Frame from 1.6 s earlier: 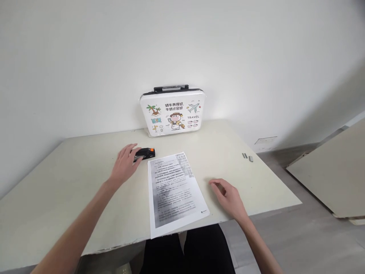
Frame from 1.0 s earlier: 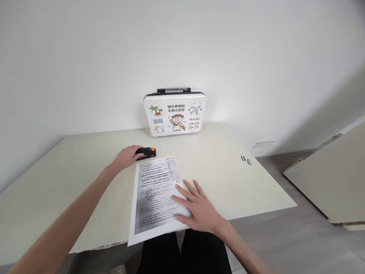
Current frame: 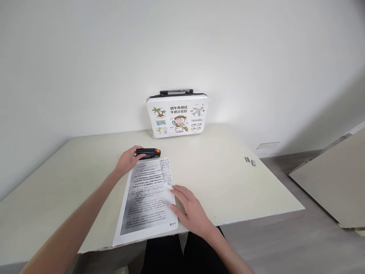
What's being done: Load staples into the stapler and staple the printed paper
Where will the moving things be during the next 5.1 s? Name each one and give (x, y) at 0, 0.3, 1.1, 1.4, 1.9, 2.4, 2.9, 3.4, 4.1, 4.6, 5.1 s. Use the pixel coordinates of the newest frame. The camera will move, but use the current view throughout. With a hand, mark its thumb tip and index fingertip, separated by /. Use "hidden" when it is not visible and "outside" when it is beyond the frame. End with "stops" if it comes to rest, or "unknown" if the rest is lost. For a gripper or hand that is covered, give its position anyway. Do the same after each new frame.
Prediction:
black stapler with orange button: (148, 153) (167, 161) (202, 189) (202, 189) (202, 189) (202, 190) (202, 190) (202, 189) stops
left hand: (145, 154)/(143, 150) (163, 163)/(161, 159) (182, 192)/(180, 174) (167, 195)/(166, 175) (138, 170)/(136, 163) (135, 171)/(133, 164) (134, 171)/(131, 163) (134, 178)/(130, 169) (133, 192)/(126, 179) stops
right hand: (173, 207)/(169, 191) (189, 191)/(187, 180) (204, 192)/(205, 186) (205, 192)/(205, 186) (204, 192)/(205, 186) (204, 192)/(205, 187) (203, 192)/(204, 186) (204, 193)/(205, 185) (206, 194)/(207, 185) stops

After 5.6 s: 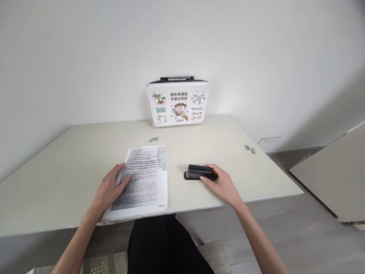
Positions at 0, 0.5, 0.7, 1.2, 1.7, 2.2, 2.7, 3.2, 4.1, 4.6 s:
strip of staples: (156, 139) (156, 139) (156, 139) (156, 139) (156, 139) (156, 139) (156, 138) (160, 143) (173, 159) (178, 171)
left hand: (130, 175)/(125, 165) (145, 177)/(147, 169) (173, 179)/(176, 174) (187, 175)/(186, 173) (165, 163)/(165, 160) (151, 140)/(150, 141) (160, 138)/(157, 136) (167, 130)/(165, 128) (177, 159)/(180, 156) (179, 172)/(180, 171)
right hand: (203, 176)/(204, 169) (217, 165)/(210, 166) (216, 165)/(210, 164) (214, 165)/(209, 166) (213, 166)/(208, 166) (213, 165)/(206, 166) (214, 164)/(207, 166) (215, 162)/(208, 165) (215, 165)/(209, 167) (215, 166)/(209, 168)

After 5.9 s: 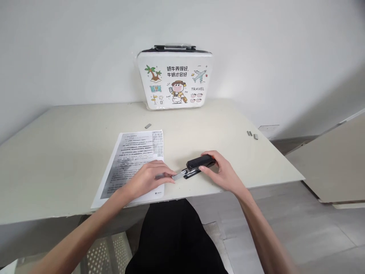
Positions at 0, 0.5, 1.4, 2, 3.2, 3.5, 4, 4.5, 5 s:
black stapler with orange button: (200, 164) (198, 165) (198, 167) (199, 167) (188, 167) (187, 167) (187, 169) stops
printed paper: (134, 165) (134, 165) (143, 173) (155, 183) (156, 188) stops
left hand: (176, 180)/(177, 176) (191, 176)/(182, 172) (143, 207)/(159, 189) (160, 232)/(173, 199) (187, 188)/(185, 158) stops
right hand: (201, 166)/(201, 157) (201, 172)/(201, 161) (200, 169)/(202, 164) (199, 170)/(203, 165) (177, 158)/(176, 155) (175, 160)/(176, 155) (174, 162)/(175, 157) stops

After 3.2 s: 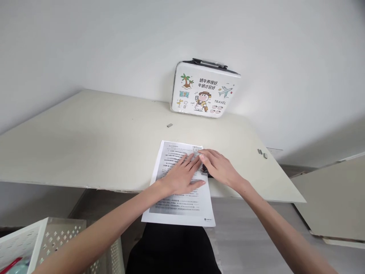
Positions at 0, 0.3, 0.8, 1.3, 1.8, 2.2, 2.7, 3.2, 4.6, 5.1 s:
black stapler with orange button: (209, 167) (207, 166) (207, 168) (209, 170) (209, 170) (208, 170) (207, 169) (206, 169) (224, 164) (225, 164)
printed paper: (180, 179) (180, 180) (181, 180) (180, 179) (181, 179) (181, 179) (181, 179) (179, 182) (171, 173) (175, 170)
left hand: (207, 184)/(206, 159) (205, 183)/(205, 160) (206, 182)/(204, 161) (205, 182)/(203, 159) (205, 182)/(205, 159) (206, 182)/(204, 159) (206, 181)/(204, 159) (204, 181)/(203, 159) (142, 186)/(149, 164) (150, 186)/(158, 165)
right hand: (202, 156)/(198, 154) (199, 158)/(197, 154) (199, 160)/(196, 156) (201, 158)/(197, 156) (200, 158)/(196, 158) (200, 158)/(196, 159) (200, 160)/(196, 156) (201, 157)/(196, 152) (229, 172)/(230, 165) (230, 170)/(230, 165)

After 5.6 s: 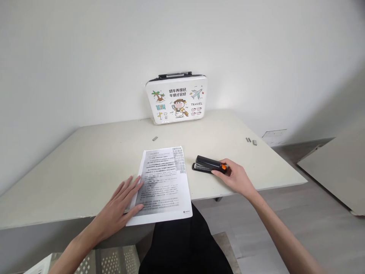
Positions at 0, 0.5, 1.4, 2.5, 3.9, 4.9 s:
black stapler with orange button: (210, 165) (219, 158) (224, 153) (223, 154) (187, 160) (177, 163)
printed paper: (161, 181) (174, 175) (202, 151) (179, 161) (223, 147) (223, 147)
left hand: (141, 205)/(143, 182) (156, 200)/(157, 175) (198, 174)/(189, 151) (167, 186)/(163, 162) (163, 151)/(167, 150) (146, 145)/(155, 149)
right hand: (214, 170)/(218, 168) (219, 163)/(225, 164) (226, 160)/(231, 159) (223, 161)/(230, 161) (191, 163)/(195, 161) (182, 167)/(182, 161)

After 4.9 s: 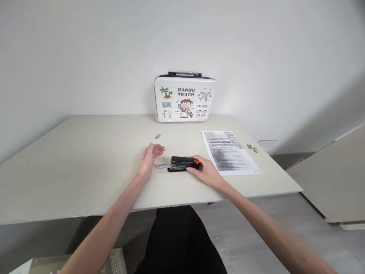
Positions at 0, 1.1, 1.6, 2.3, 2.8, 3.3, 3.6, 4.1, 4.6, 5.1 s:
black stapler with orange button: (184, 164) (182, 150) (177, 147) (160, 130) (161, 126) stops
strip of staples: hidden (154, 156) (154, 157) (153, 159) (166, 158) (227, 154) (259, 151) stops
left hand: (152, 142)/(161, 147) (155, 147)/(160, 146) (158, 145)/(165, 152) (150, 150)/(158, 147) (160, 148)/(172, 145) (184, 150)/(188, 155) (172, 160)/(172, 166) (172, 165)/(170, 169) (172, 167)/(171, 169) (170, 168)/(171, 170)
right hand: (189, 168)/(188, 162) (195, 153)/(186, 150) (179, 151)/(183, 147) (162, 132)/(165, 129) (164, 163)/(164, 155) (222, 156)/(222, 153) (256, 152)/(258, 152) (264, 156)/(263, 156) (258, 158)/(256, 162) (253, 160)/(252, 159)

